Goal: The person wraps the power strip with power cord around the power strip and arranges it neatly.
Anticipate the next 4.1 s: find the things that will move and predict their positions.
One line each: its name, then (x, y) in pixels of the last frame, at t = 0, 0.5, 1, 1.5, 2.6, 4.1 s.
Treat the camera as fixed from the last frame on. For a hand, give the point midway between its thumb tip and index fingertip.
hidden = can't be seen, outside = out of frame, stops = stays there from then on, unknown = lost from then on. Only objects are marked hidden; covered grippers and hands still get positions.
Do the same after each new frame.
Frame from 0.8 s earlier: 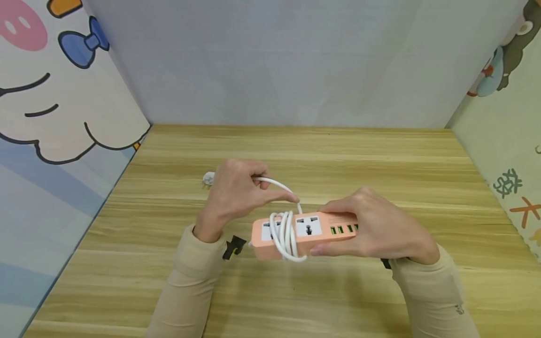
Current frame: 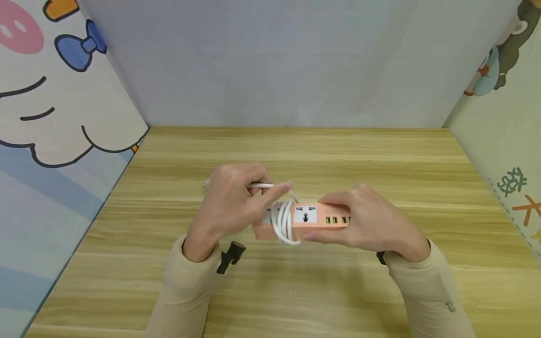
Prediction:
pink power strip with white cord: (303, 220) (305, 213) (309, 199) (315, 180) (325, 176) (321, 206)
right hand: (308, 228) (311, 222) (312, 207) (314, 189) (330, 184) (324, 208)

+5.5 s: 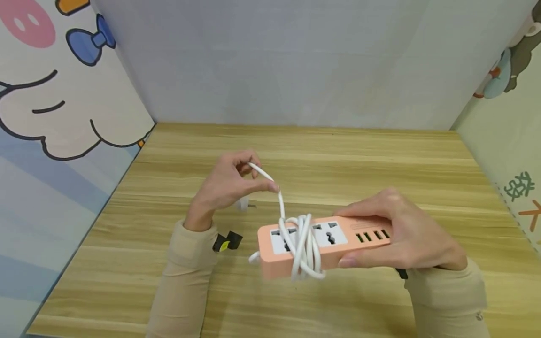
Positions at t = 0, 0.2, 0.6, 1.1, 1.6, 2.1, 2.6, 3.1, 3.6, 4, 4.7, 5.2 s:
pink power strip with white cord: (323, 242) (324, 240) (318, 238) (310, 230) (309, 221) (313, 196) (320, 179) (325, 170) (331, 168) (338, 161) (325, 189) (320, 211)
left hand: (264, 184) (263, 180) (268, 179) (270, 183) (275, 187) (269, 185) (276, 190) (290, 190) (297, 201) (311, 221) (307, 216) (286, 206)
right hand: (327, 240) (327, 239) (321, 242) (311, 235) (313, 228) (314, 205) (320, 189) (327, 180) (329, 177) (335, 171) (326, 191) (324, 212)

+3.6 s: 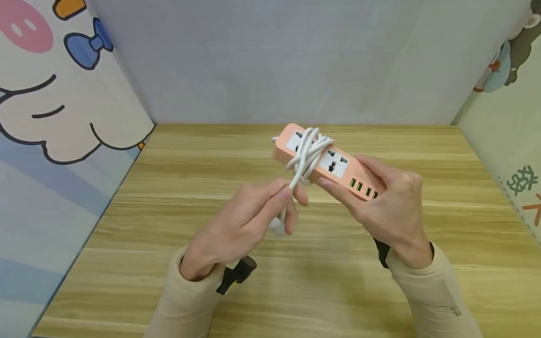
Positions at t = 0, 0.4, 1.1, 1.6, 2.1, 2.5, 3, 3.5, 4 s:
pink power strip with white cord: (329, 165) (335, 159) (324, 187) (318, 210) (314, 222) (314, 228) (307, 224) (308, 218) (304, 222)
left hand: (294, 199) (309, 220) (306, 214) (285, 205) (281, 200) (276, 200) (273, 196) (271, 199) (275, 209)
right hand: (327, 174) (333, 169) (324, 189) (323, 210) (317, 222) (316, 231) (310, 230) (313, 224) (304, 225)

